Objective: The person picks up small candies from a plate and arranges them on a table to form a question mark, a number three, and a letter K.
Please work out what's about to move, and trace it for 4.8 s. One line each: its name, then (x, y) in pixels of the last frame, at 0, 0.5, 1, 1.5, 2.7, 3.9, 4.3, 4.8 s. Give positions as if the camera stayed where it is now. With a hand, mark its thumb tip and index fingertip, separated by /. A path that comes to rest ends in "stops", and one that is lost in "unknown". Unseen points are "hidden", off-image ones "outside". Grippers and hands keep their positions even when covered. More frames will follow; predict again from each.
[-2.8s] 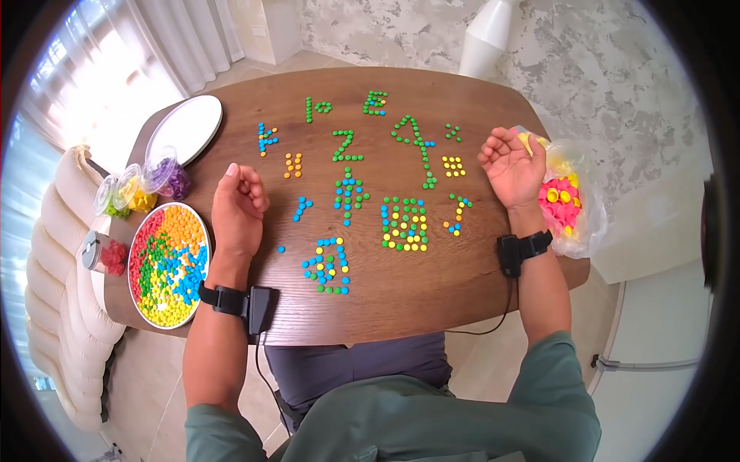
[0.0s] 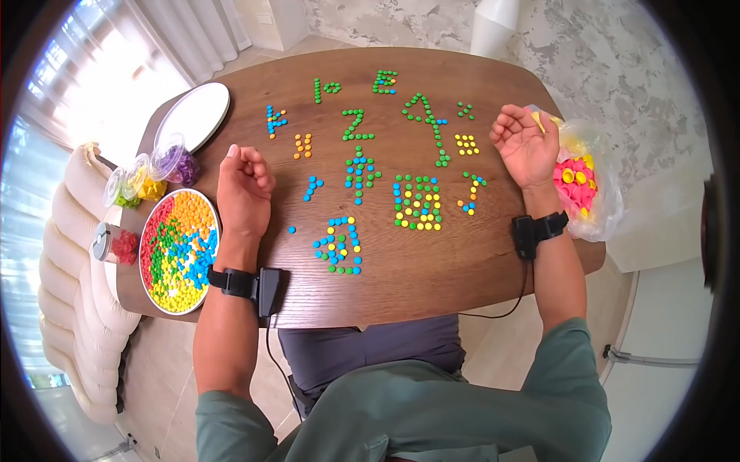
left hand: (232, 146)/(253, 158) (232, 146)/(254, 158) (231, 146)/(253, 159) (227, 146)/(250, 158) (205, 147)/(224, 177) (193, 149)/(216, 176) (186, 152)/(210, 178) (162, 161)/(190, 184)
right hand: (542, 113)/(505, 109) (541, 113)/(506, 109) (541, 113)/(506, 109) (541, 113)/(504, 109) (511, 112)/(488, 111) (510, 117)/(499, 118) stops

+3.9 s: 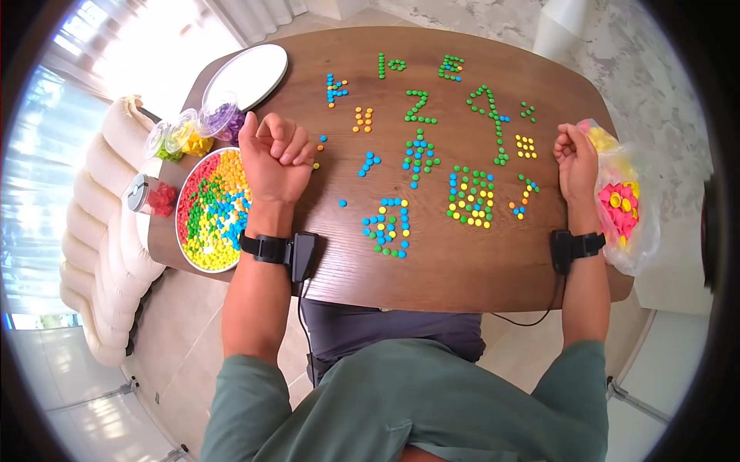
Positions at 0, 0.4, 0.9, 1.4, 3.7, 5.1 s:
left hand: (249, 110)/(271, 140) (242, 113)/(266, 141) (215, 119)/(243, 146) (231, 114)/(261, 142) unknown
right hand: (572, 129)/(561, 127) (572, 130)/(561, 127) (573, 129)/(562, 126) (572, 129)/(561, 127) (570, 127)/(557, 126) (337, 209)/(341, 205)

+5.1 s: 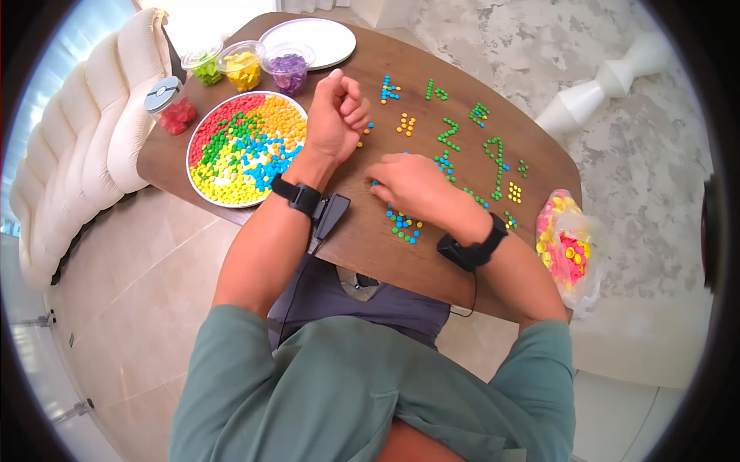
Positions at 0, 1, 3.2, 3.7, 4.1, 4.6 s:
blue candy: (375, 182) hidden (381, 148) stops
right hand: (377, 186)/(379, 184) (401, 142)/(397, 138) (413, 154)/(408, 154) (398, 160)/(400, 157) (392, 158)/(391, 156) (397, 164)/(399, 163)

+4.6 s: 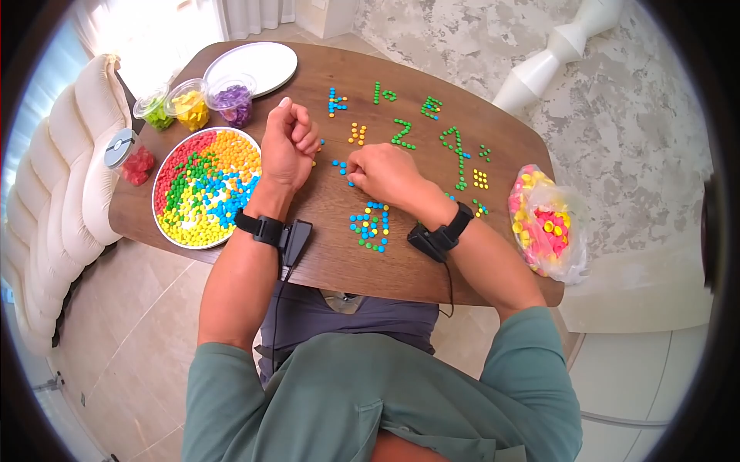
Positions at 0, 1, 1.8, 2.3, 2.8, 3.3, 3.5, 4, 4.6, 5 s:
left hand: (285, 99)/(301, 121) (286, 99)/(300, 121) (323, 199)/(334, 167) stops
right hand: (353, 176)/(355, 174) (340, 157)/(343, 157) (434, 224)/(432, 216) (552, 166)/(540, 160) (553, 174)/(539, 168) unknown

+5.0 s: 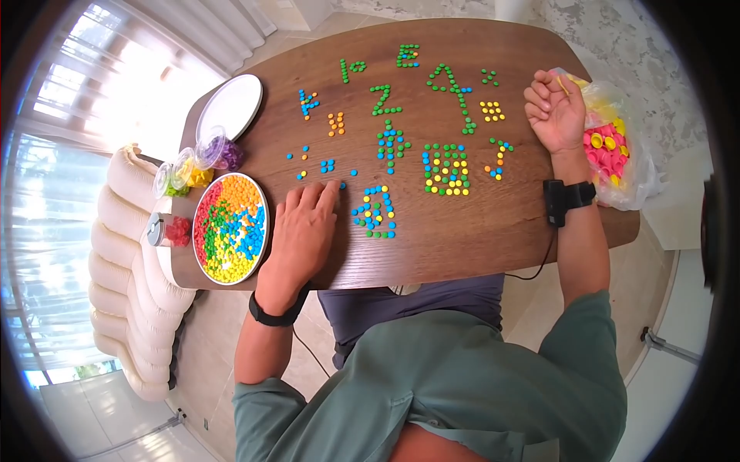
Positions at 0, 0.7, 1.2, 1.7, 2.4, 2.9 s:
blue candy: (343, 185) (343, 185) (343, 185) hidden hidden (328, 174)
left hand: (331, 219)/(335, 182) (322, 204)/(319, 169) (333, 218)/(337, 182) (322, 212)/(322, 176) (326, 211)/(327, 175) (335, 213)/(344, 180)

